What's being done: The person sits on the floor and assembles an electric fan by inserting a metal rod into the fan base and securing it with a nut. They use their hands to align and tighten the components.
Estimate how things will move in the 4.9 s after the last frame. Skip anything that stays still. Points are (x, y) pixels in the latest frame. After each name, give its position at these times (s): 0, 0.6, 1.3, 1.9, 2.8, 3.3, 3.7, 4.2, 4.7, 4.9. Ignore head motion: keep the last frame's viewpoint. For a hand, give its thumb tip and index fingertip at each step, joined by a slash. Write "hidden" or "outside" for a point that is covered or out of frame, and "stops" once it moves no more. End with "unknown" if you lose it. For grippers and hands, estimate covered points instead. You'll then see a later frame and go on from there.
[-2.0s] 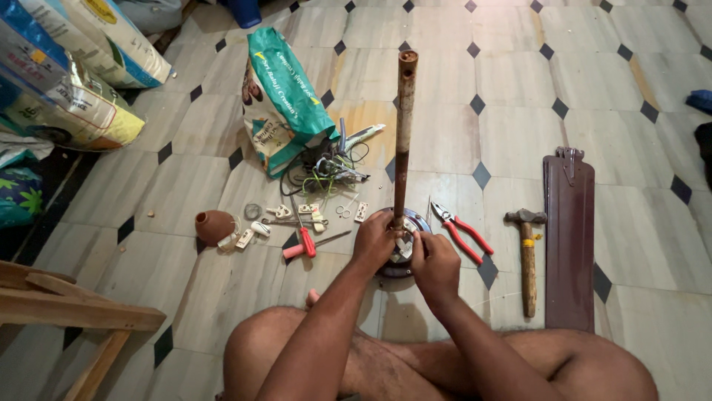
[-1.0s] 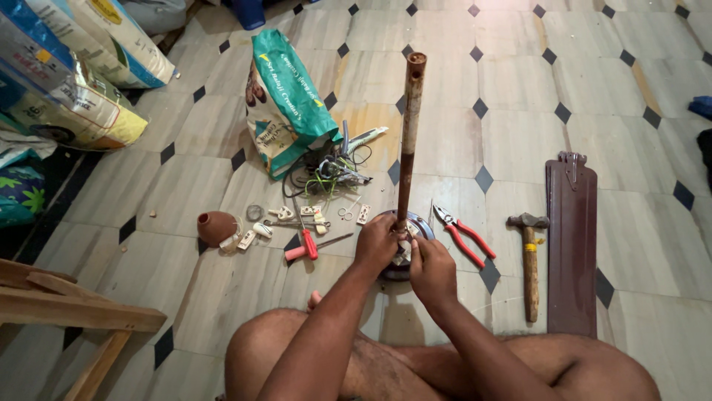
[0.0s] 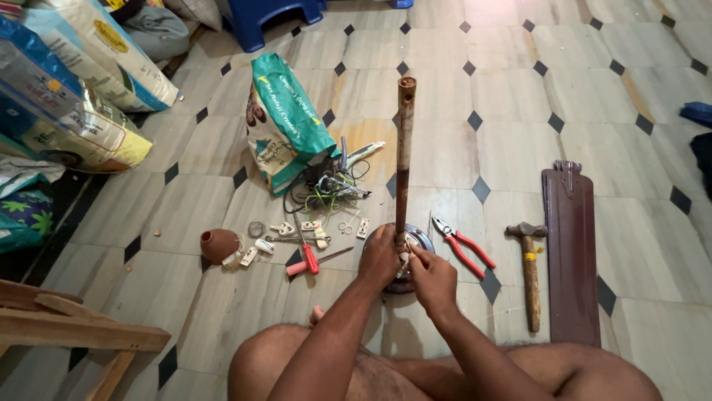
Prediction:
rusty brown metal fan rod: (404, 165) (413, 168) (414, 172) (416, 176) (393, 178) (390, 173) (383, 169) (356, 168) (384, 177) (378, 168)
right hand: (413, 256)/(411, 246) (417, 256)/(413, 246) (411, 251)/(409, 248) (405, 250)/(410, 255) (394, 255)/(406, 249) (407, 252)/(408, 255) (406, 250)/(412, 250) (404, 252)/(409, 247) (411, 245)/(412, 241) (412, 236)/(411, 239)

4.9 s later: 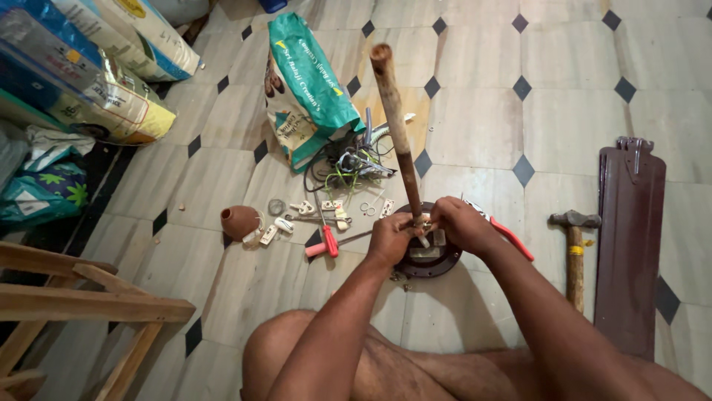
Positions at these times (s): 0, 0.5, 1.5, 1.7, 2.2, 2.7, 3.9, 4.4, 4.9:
rusty brown metal fan rod: (402, 143) (412, 155) (435, 145) (436, 146) (444, 149) (447, 149) (448, 163) (434, 146) (446, 150)
right hand: (437, 219)/(436, 222) (438, 227)/(435, 224) (434, 230)/(442, 224) (433, 234)/(440, 227) (439, 229)/(451, 222) (439, 230)/(448, 222) (438, 237)/(442, 233) stops

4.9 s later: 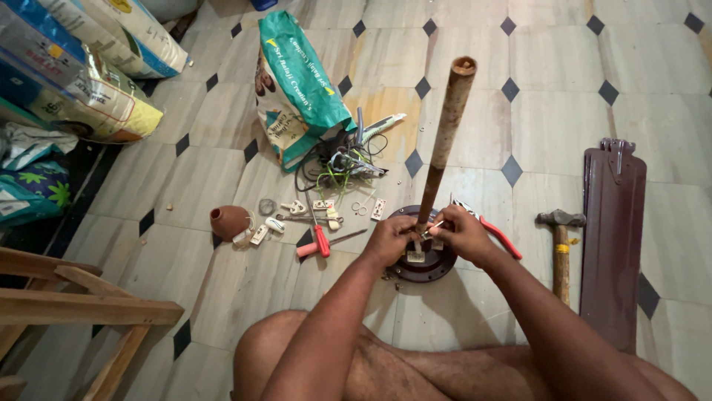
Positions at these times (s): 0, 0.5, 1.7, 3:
rusty brown metal fan rod: (442, 149) (444, 146) (460, 137) (452, 139)
small thin metal pin: (437, 225) hidden hidden (456, 221)
right hand: (430, 231)/(438, 228) (435, 229)/(434, 222) (435, 233)/(436, 221) (445, 222)/(446, 222)

